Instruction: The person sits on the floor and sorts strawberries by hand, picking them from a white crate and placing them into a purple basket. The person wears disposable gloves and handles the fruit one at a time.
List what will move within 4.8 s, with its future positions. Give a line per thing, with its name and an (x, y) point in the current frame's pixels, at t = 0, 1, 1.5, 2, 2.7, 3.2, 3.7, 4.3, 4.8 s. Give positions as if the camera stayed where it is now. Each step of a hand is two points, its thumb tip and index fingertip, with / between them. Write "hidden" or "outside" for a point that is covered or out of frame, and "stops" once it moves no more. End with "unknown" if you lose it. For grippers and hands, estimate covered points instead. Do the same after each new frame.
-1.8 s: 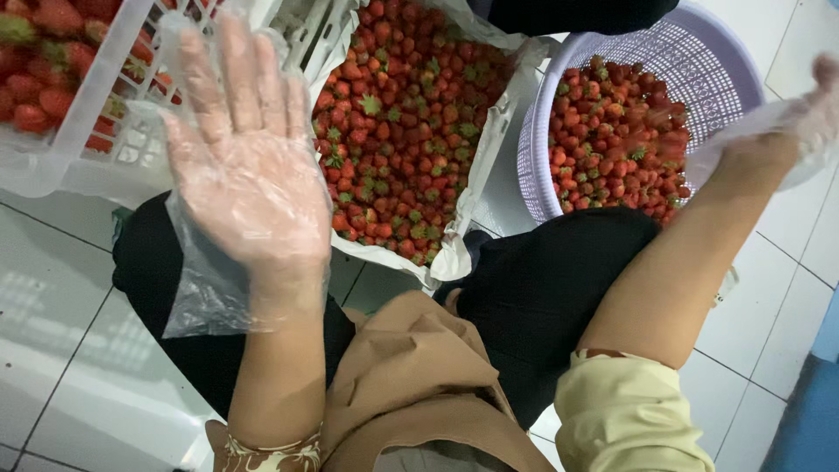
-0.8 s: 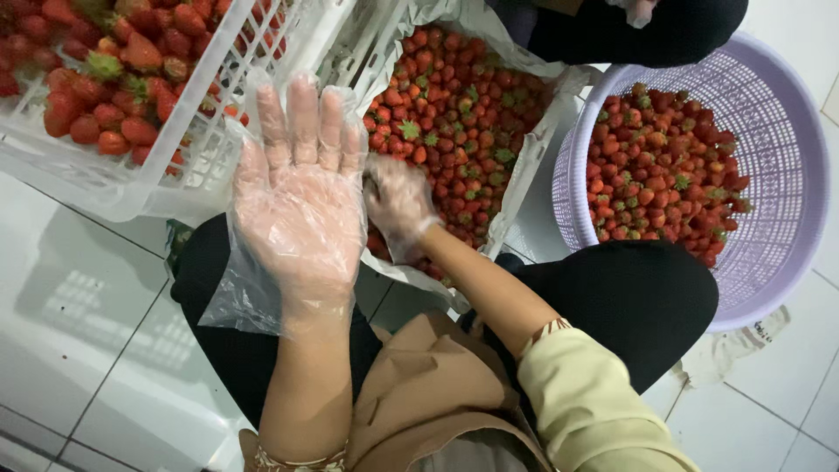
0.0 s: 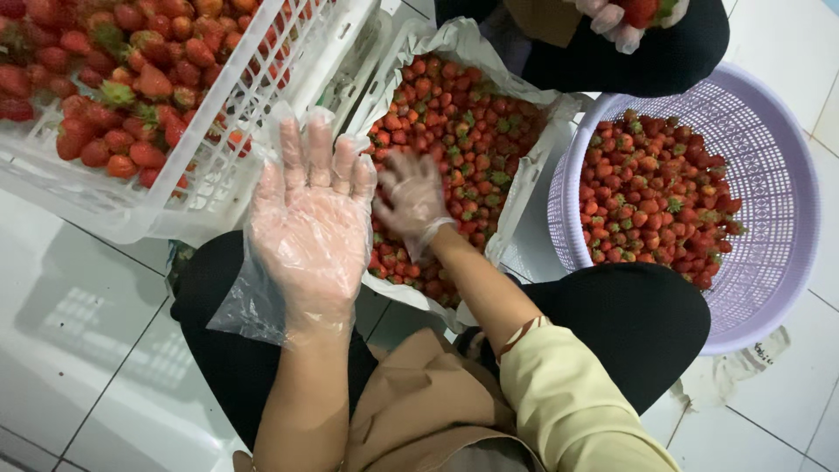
handful of strawberries: hidden hidden hidden hidden (425, 157) (419, 216) (421, 210) (404, 214) (407, 214)
left hand: (266, 164)/(287, 117) (276, 172)/(295, 138) (295, 171)/(309, 140) (305, 171)/(317, 144) (349, 165)/(361, 147) (384, 176)/(410, 160) (386, 182)/(406, 163) (371, 181)/(390, 163) (376, 178)/(397, 151)
right hand: (376, 201)/(383, 162) (386, 195)/(390, 159) (388, 197)/(393, 159) (372, 205)/(378, 167) (418, 183)/(415, 167) (411, 209)/(382, 168) (492, 142)/(441, 138) (465, 183)/(442, 160) (460, 168)/(437, 160)

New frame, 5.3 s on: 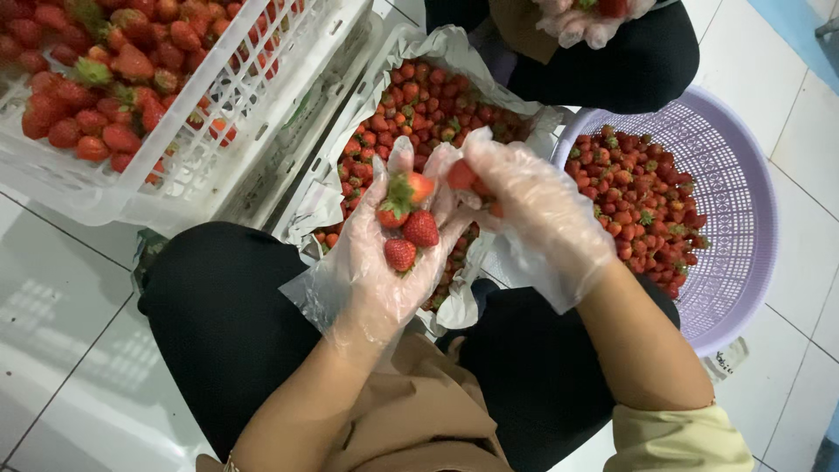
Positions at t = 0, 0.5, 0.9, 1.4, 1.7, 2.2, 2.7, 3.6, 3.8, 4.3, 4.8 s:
handful of strawberries: (406, 219) (404, 224) (413, 232) (403, 236) (393, 231) (408, 217) (423, 227) (562, 214) (666, 197) hidden hidden
left hand: (378, 176)/(402, 153) (372, 177)/(408, 144) (380, 167)/(426, 139) (375, 173)/(425, 137) (364, 172)/(409, 133) (356, 180)/(388, 143) (374, 213)/(403, 176) (295, 289)/(299, 176) (153, 285)/(149, 163) (100, 298)/(126, 172) (130, 259)/(163, 141)
right hand: (467, 143)/(461, 181) (491, 130)/(450, 163) (434, 194)/(447, 168) (532, 117)/(492, 121) (489, 151)/(472, 128) (405, 222)/(409, 165) (440, 182)/(409, 181) (601, 196)/(569, 168) (712, 230)/(639, 169) (356, 220)/(361, 195) (343, 233)/(360, 200)

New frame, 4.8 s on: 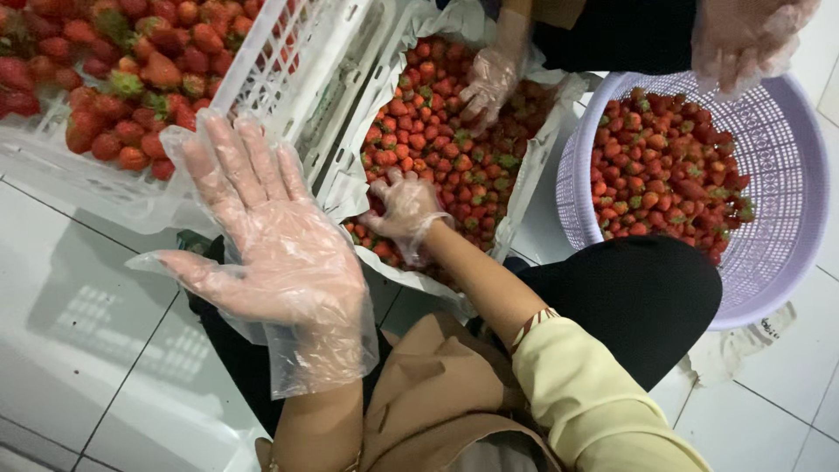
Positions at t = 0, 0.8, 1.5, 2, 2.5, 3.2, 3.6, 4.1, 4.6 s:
handful of strawberries: hidden hidden (426, 135) (450, 206) (418, 210) (419, 203) (416, 210) (418, 215) (435, 233)
red strawberry: hidden hidden hidden (450, 223) (434, 226) (427, 237) (424, 244) (429, 252) (443, 256)
left hand: (164, 268)/(180, 150) (181, 237)/(223, 136) (311, 178)/(354, 136) (415, 166)/(455, 158) (398, 174)/(434, 147) (394, 162)/(413, 149) (388, 172)/(407, 159) (393, 185)/(416, 164) (418, 181)/(436, 170)
right hand: (366, 223)/(380, 188) (356, 240)/(367, 217) (407, 153)/(410, 136) (431, 254)/(430, 204) (430, 253)/(423, 210) (482, 225)/(482, 187) (501, 204)/(504, 167) (527, 191)/(518, 155) (467, 187)/(463, 158)

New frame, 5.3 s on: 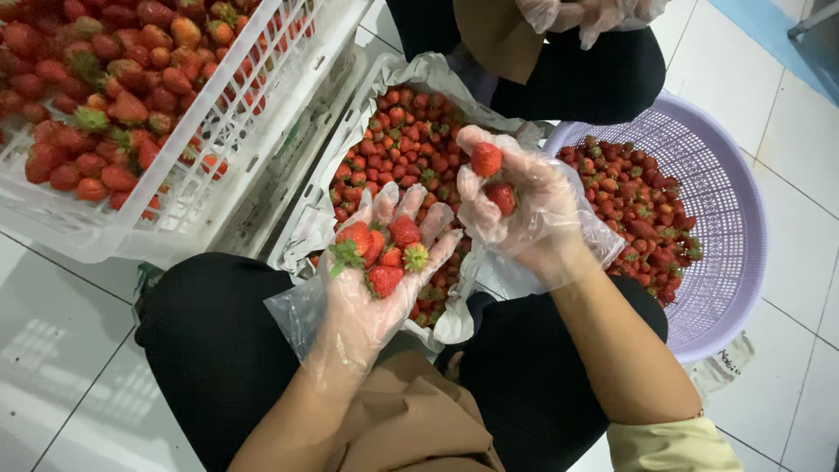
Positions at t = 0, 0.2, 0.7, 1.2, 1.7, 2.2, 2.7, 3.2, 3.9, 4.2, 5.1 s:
small red strawberry: (486, 159) (485, 160) (495, 195) (497, 218) (487, 208) (484, 204) (483, 180) outside hidden hidden hidden
left hand: (362, 206)/(384, 197) (358, 207)/(378, 196) (360, 205)/(379, 197) (360, 206)/(380, 199) (356, 202)/(380, 199) (356, 205)/(378, 198) (357, 209)/(377, 198) (343, 208)/(365, 200) (352, 203)/(378, 189) (352, 208)/(376, 190) (370, 206)/(402, 188)
right hand: (513, 150)/(467, 139) (515, 151)/(468, 150) (523, 175)/(477, 192) (535, 202)/(494, 219) (497, 177)/(476, 198) (504, 172)/(472, 198) (517, 157)/(475, 170) (470, 22)/(424, 54) (412, 264)/(405, 235) (476, 188)/(434, 205) (431, 203)/(418, 211)

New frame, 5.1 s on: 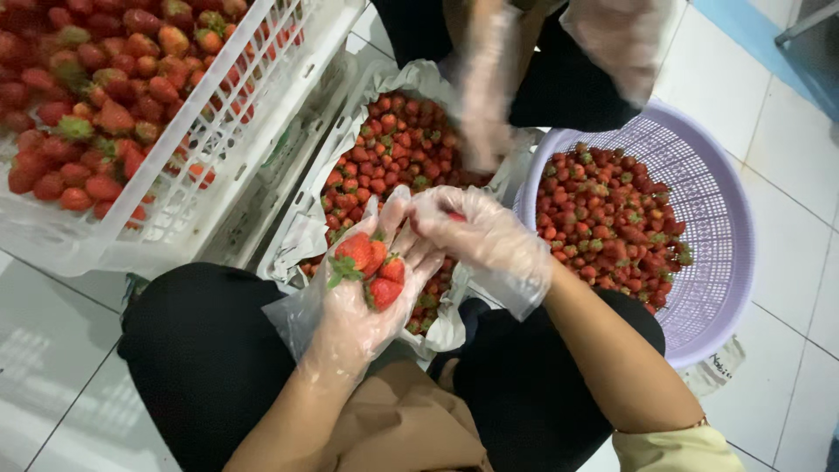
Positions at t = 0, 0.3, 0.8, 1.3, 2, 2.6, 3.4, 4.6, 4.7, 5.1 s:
handful of strawberries: (368, 267) (372, 267) (370, 270) (417, 302) (387, 279) (382, 280) (373, 276) (474, 232) (474, 231) (481, 228)
red strawberry: (383, 292) (386, 292) (384, 294) (421, 305) (394, 302) (394, 303) (387, 291) (473, 210) (474, 209) (480, 208)
left hand: (365, 215)/(398, 196) (367, 221)/(400, 197) (366, 222)/(398, 197) (400, 242)/(419, 233) (366, 220)/(414, 187) (354, 220)/(402, 182) (341, 216)/(385, 180) (349, 222)/(392, 186) (350, 222)/(395, 187) (350, 224)/(393, 193)
right hand: (427, 212)/(415, 220) (503, 166)/(465, 231) (567, 199)/(580, 201) (413, 287)/(381, 277) (494, 183)/(461, 193) (415, 294)/(402, 263) (469, 222)/(443, 220) (491, 177)/(443, 224) (491, 174)/(445, 221) (498, 173)/(466, 210)

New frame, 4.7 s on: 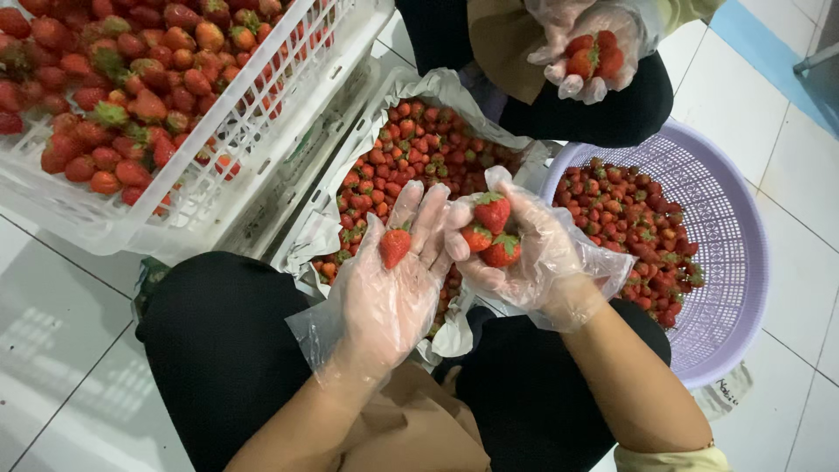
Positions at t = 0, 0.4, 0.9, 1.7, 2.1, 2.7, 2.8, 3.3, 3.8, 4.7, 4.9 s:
handful of strawberries: (490, 233) (495, 232) (429, 79) (426, 230) (498, 231) hidden hidden hidden hidden hidden hidden
red strawberry: (492, 212) (495, 213) (404, 15) hidden hidden hidden hidden hidden hidden hidden hidden
left hand: (370, 219)/(415, 187) (369, 221)/(412, 193) (350, 227)/(382, 203) (363, 220)/(401, 172) (367, 202)/(415, 163) (271, 202)/(296, 150) (272, 201)/(298, 151) (265, 203)/(288, 151) (275, 199)/(301, 151) stops
right hand: (510, 179)/(463, 222) (514, 180)/(482, 214) (473, 37)/(419, 54) (451, 227)/(424, 218) (537, 166)/(471, 217) (572, 226)/(596, 207) (477, 233)/(479, 208) (378, 310)/(344, 280) (375, 294)/(342, 268) (375, 292)/(358, 279) (378, 294)/(338, 273)

